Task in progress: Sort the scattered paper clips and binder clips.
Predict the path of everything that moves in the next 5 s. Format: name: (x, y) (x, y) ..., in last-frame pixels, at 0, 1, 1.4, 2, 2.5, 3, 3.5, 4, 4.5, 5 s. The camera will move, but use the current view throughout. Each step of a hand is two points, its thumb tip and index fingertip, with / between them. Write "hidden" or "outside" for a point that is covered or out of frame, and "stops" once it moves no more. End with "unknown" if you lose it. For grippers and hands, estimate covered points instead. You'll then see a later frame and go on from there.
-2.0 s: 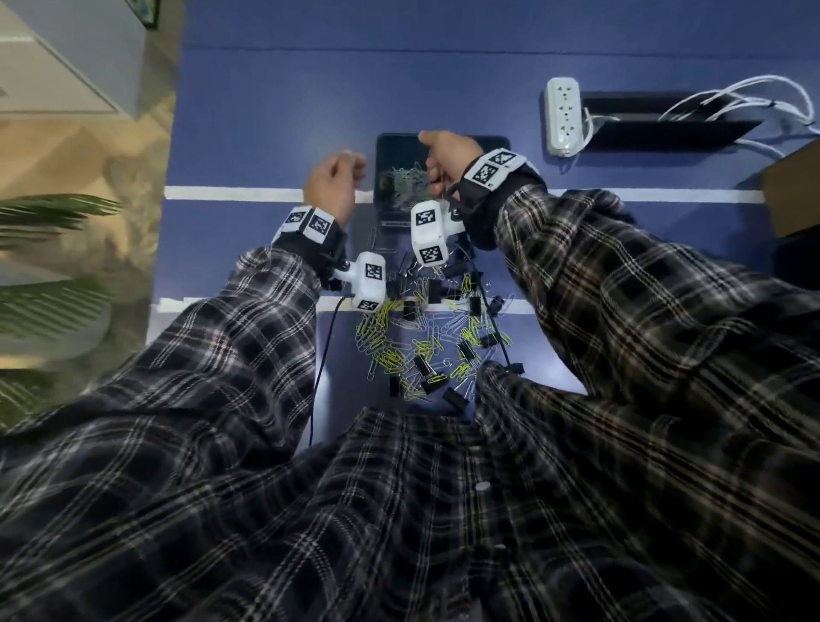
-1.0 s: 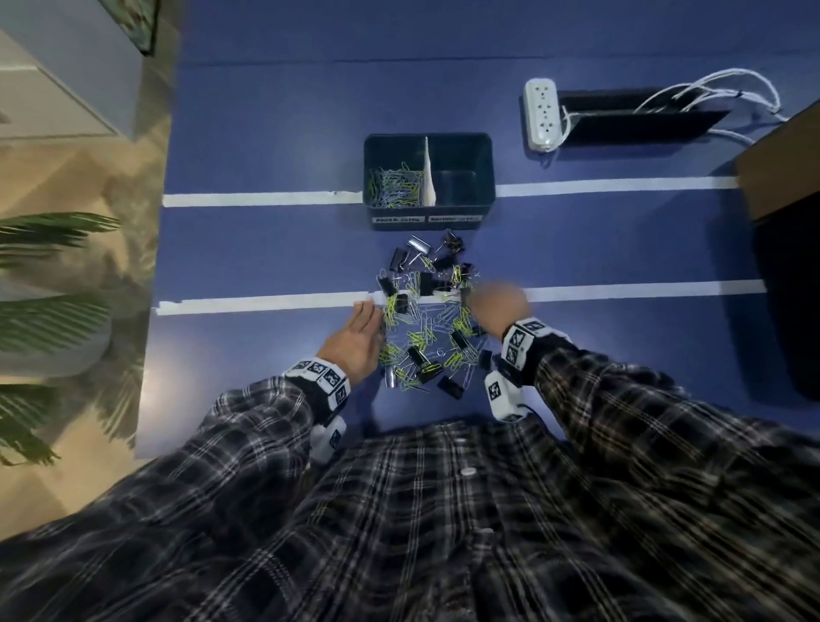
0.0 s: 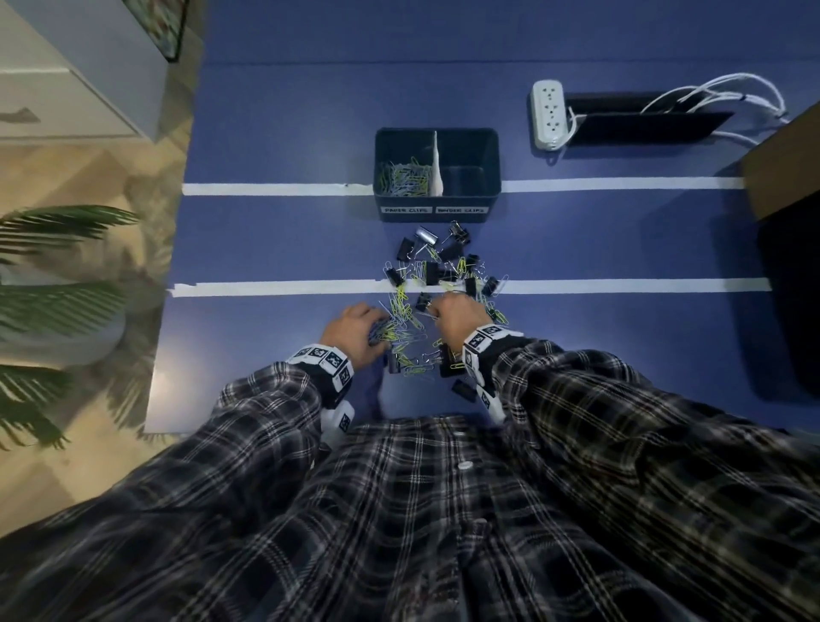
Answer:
small bunch of paper clips: hidden (484, 292) (476, 292) (468, 291) (461, 290) (452, 252) (437, 137) hidden hidden hidden
left hand: (389, 342)/(386, 313) (387, 301)/(385, 298) (378, 294)/(389, 290) (382, 273)/(374, 305) (387, 284)/(382, 304) (388, 223)/(395, 243) (390, 142)/(401, 142) (366, 292)/(366, 291) (403, 301)/(412, 295) (404, 292)/(400, 288)
right hand: (449, 316)/(438, 314) (489, 280)/(489, 291) (480, 284)/(470, 290) (460, 300)/(478, 303) (462, 300)/(467, 305) (454, 259)/(462, 261) (442, 149)/(450, 149) (405, 117)/(409, 133) (480, 270)/(481, 267) (499, 281)/(495, 281)

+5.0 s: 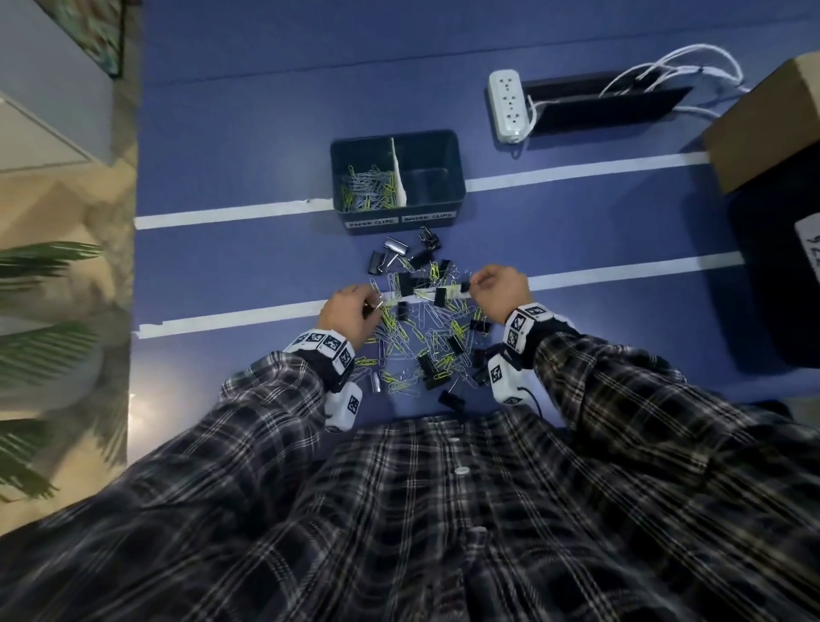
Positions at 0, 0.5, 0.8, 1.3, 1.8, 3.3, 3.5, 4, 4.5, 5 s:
black binder clip: (369, 308) (327, 320) (315, 332) stops
black binder clip: (466, 286) (496, 272) stops
black binder clip: (480, 326) (480, 326) (480, 325) (521, 306) stops
black binder clip: (375, 382) (375, 382) (375, 380) (374, 393) (316, 388) stops
black binder clip: (427, 364) (427, 364) (427, 364) (427, 364) (427, 364) (436, 347) (405, 331) (323, 352) stops
black binder clip: hidden hidden hidden hidden hidden (479, 344) (494, 331) (533, 316) stops
left hand: (379, 308)/(375, 304) (357, 324)/(338, 315) (385, 396)/(384, 372) (388, 387)/(384, 366) (410, 356)/(406, 336) (447, 354)/(437, 328) (426, 331)/(411, 312) (342, 348)/(328, 323) (405, 363)/(406, 339) (401, 351)/(398, 338)
right hand: (474, 286)/(471, 286) (490, 287)/(500, 277) (476, 323)/(487, 328) (514, 310)/(532, 319) (484, 342)/(500, 352) (471, 355)/(482, 341) (485, 341)/(497, 332) (521, 317)/(527, 309) (458, 347)/(444, 317) (463, 344)/(462, 327)

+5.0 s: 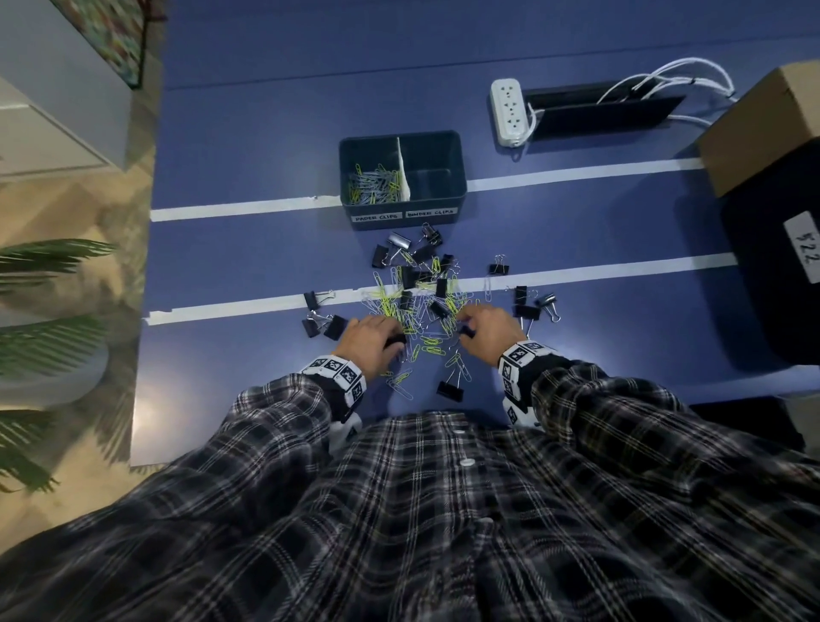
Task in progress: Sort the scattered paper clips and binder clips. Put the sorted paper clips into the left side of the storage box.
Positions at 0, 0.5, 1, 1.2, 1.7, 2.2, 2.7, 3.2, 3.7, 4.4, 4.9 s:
black binder clip: (396, 340) (318, 311) (345, 309) (345, 309) (345, 309) hidden hidden hidden hidden hidden hidden
black binder clip: (466, 330) (524, 304) hidden hidden hidden hidden hidden hidden hidden hidden hidden
black binder clip: (450, 391) (450, 391) (447, 390) (423, 388) (412, 369) (350, 322) (343, 322) (334, 317) (326, 312) hidden hidden
black binder clip: (438, 309) (438, 309) (442, 314) (453, 318) (454, 310) (468, 310) (456, 284) (523, 287) hidden hidden hidden
black binder clip: (405, 299) (405, 299) (405, 299) (405, 299) (405, 299) (405, 299) (405, 299) (405, 299) (407, 296) (349, 275) hidden
black binder clip: (441, 287) (441, 287) (441, 287) (441, 287) (441, 287) (441, 287) (441, 287) (441, 287) (441, 287) (446, 293) (514, 259)
left hand: (402, 340)/(399, 328) (328, 312)/(318, 304) (443, 398)/(460, 387) (424, 401)/(426, 381) (420, 377)/(412, 364) (358, 330)/(345, 318) (349, 331)/(335, 318) (347, 312)/(337, 291) (412, 297)/(415, 286) (342, 272)/(336, 272) (403, 280)/(396, 262)
right hand: (463, 335)/(461, 320) (523, 312)/(524, 300) (447, 323)/(435, 308) (453, 328)/(445, 304) (449, 317)/(448, 308) (473, 309)/(473, 311) (458, 294)/(467, 284) (522, 294)/(525, 295) (461, 284)/(463, 276) (444, 298)/(444, 292) (513, 254)/(512, 251)

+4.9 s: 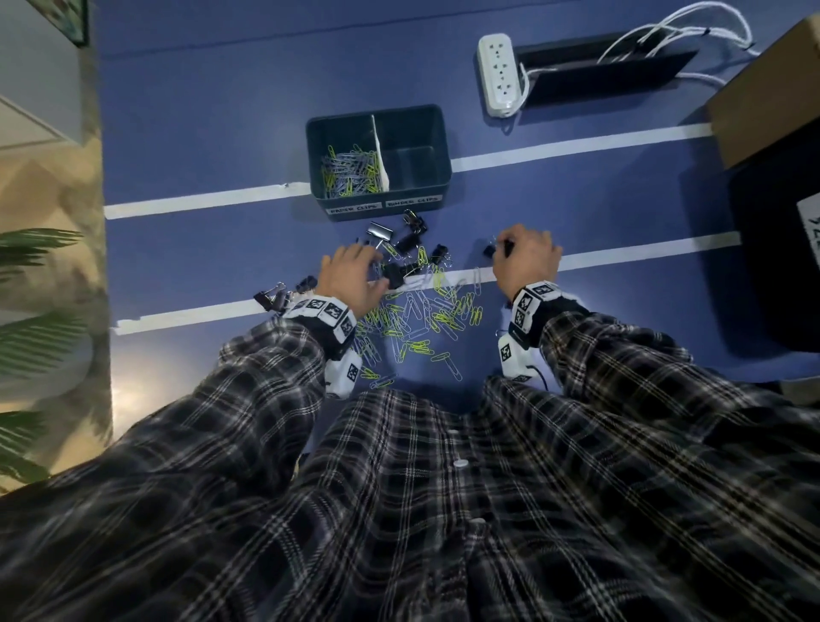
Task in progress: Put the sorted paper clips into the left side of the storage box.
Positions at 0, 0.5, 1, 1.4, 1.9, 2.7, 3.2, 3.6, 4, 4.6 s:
shiny binder clip: (381, 232) (381, 232) (381, 232) (376, 233) (304, 245) stops
black binder clip: (360, 250) (360, 250) (360, 250) (364, 252) (301, 269) stops
black binder clip: (392, 274) (369, 273) (303, 271) (270, 273) stops
black binder clip: (438, 254) (437, 261) (480, 234) (483, 237) hidden hidden hidden hidden hidden hidden
black binder clip: (407, 242) (407, 242) (407, 242) (407, 242) (407, 242) (448, 247) (460, 244) (451, 267) (444, 271) hidden
left hand: (385, 278)/(377, 258) (381, 283)/(371, 256) (314, 281)/(296, 263) (365, 261)/(367, 236) (308, 276)/(301, 259) (384, 293)/(390, 259) (376, 302)/(376, 278) (361, 332)/(362, 313) (351, 336)/(352, 310) (367, 341)/(370, 305)
right hand: (504, 245)/(502, 241) (433, 266)/(429, 249) (486, 234)/(474, 233) (400, 272)/(396, 253) (459, 228)/(466, 236) (456, 239)/(454, 238) (462, 284)/(452, 268) (447, 278)/(452, 252) (433, 277)/(449, 267) (477, 238)/(491, 245)

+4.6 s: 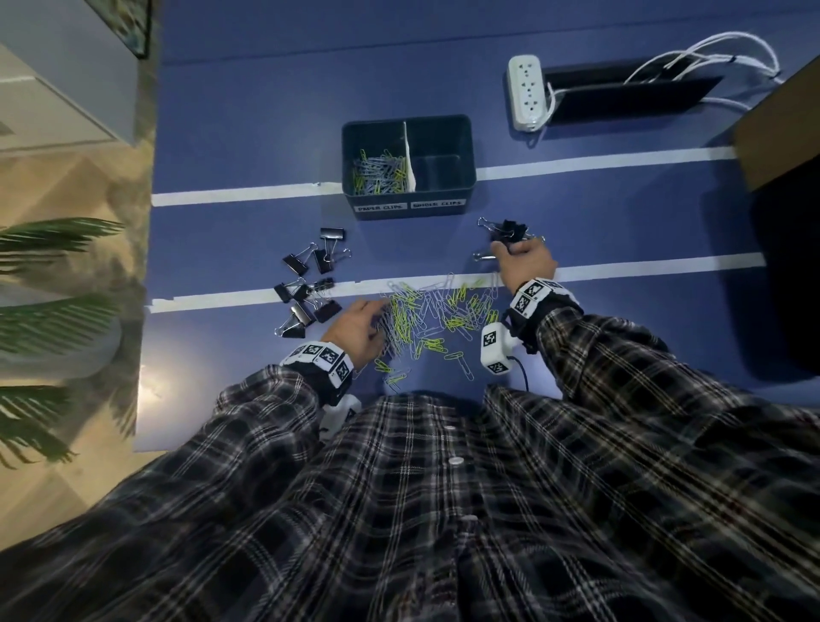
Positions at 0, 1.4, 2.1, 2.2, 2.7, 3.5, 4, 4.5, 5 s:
small bunch of paper clips: hidden hidden hidden (379, 307) (351, 295) (353, 321) (365, 338) (407, 378) (407, 366)
small bunch of paper clips: hidden hidden hidden hidden (484, 313) hidden hidden (472, 338) (469, 335)
left hand: (383, 335)/(389, 300) (376, 336)/(380, 316) (388, 307)/(387, 305) (381, 305)/(382, 305) (349, 276)/(355, 291) (352, 331)/(356, 322) (375, 356)/(364, 347) (416, 392)/(424, 365) (416, 372)/(407, 365)
right hand: (497, 242)/(510, 250) (493, 296)/(490, 301) (469, 315)/(469, 314) (465, 312)/(468, 314) (483, 308)/(478, 309) (481, 340)/(466, 338) (454, 370)/(475, 370) (474, 342)/(473, 348) (458, 325)/(461, 338)

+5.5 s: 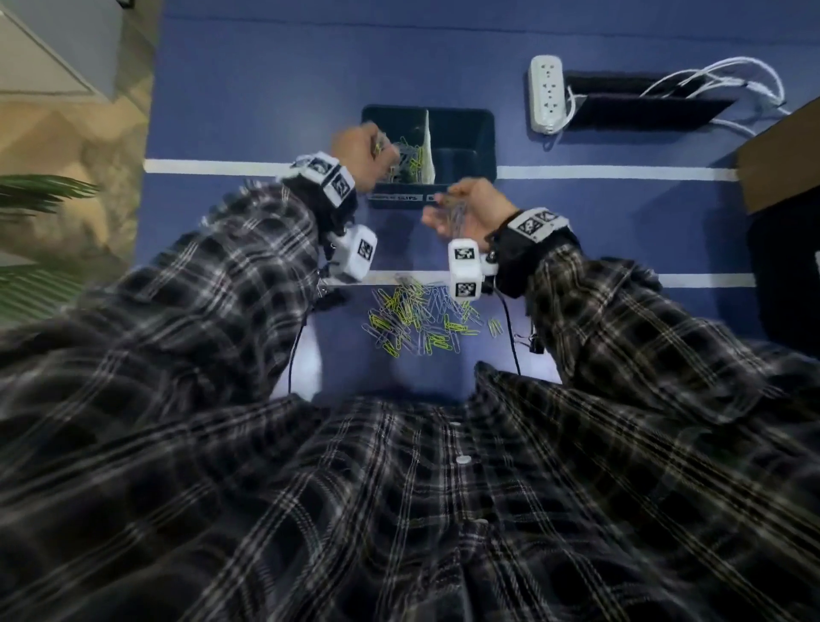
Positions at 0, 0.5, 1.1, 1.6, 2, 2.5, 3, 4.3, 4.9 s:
small bunch of paper clips: (452, 212) (395, 151) hidden hidden hidden hidden hidden hidden hidden
left hand: (395, 148)/(385, 155) (352, 161)/(365, 156) (392, 342)/(393, 329) (390, 325)/(388, 322) (358, 245)/(355, 249) (371, 247)/(363, 245) (370, 255)/(356, 255) (411, 285)/(400, 282) (371, 344)/(364, 342)
right hand: (452, 194)/(442, 202) (419, 109)/(408, 135) (442, 331)/(440, 323) (443, 325)/(439, 321) (441, 328)/(442, 323) (456, 297)/(451, 305) (462, 289)/(458, 301) (451, 317)/(475, 334) (447, 350)/(461, 351)

